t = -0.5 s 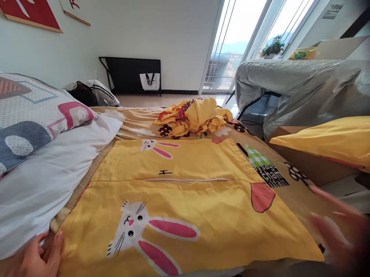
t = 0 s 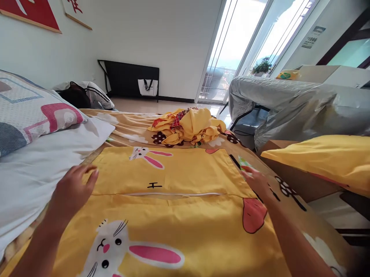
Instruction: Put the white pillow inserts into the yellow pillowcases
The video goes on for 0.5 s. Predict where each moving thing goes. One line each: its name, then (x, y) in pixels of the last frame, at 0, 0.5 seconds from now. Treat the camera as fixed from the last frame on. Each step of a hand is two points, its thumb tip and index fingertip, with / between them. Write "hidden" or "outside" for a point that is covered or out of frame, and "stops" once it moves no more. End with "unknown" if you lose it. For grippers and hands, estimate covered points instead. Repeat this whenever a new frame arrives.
empty yellow rabbit-print pillowcase: (171, 212) (166, 190)
left hand: (94, 176)/(93, 172) (108, 141)/(102, 146)
right hand: (243, 172)/(240, 169) (228, 146)/(229, 147)

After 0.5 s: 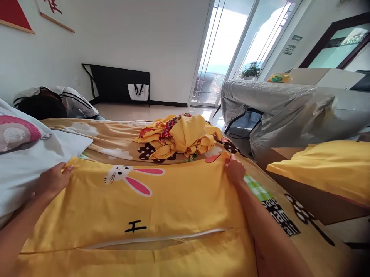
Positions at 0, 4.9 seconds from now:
empty yellow rabbit-print pillowcase: (153, 227) (153, 218)
left hand: (74, 163)/(68, 169) (70, 198)/(82, 188)
right hand: (227, 159)/(228, 158) (215, 188)/(216, 179)

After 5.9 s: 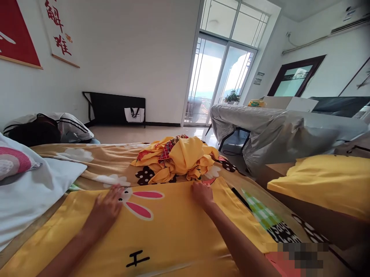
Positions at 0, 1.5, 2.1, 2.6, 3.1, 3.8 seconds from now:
empty yellow rabbit-print pillowcase: (156, 246) (161, 228) (144, 259) (150, 265) (156, 268) outside
left hand: (117, 202)/(123, 191) (159, 191)/(163, 182) (149, 273)/(160, 245) (158, 223)/(159, 209) (153, 216)/(157, 202) outside
right hand: (195, 186)/(195, 186) (193, 188)/(192, 179) (165, 254)/(161, 241) outside outside outside

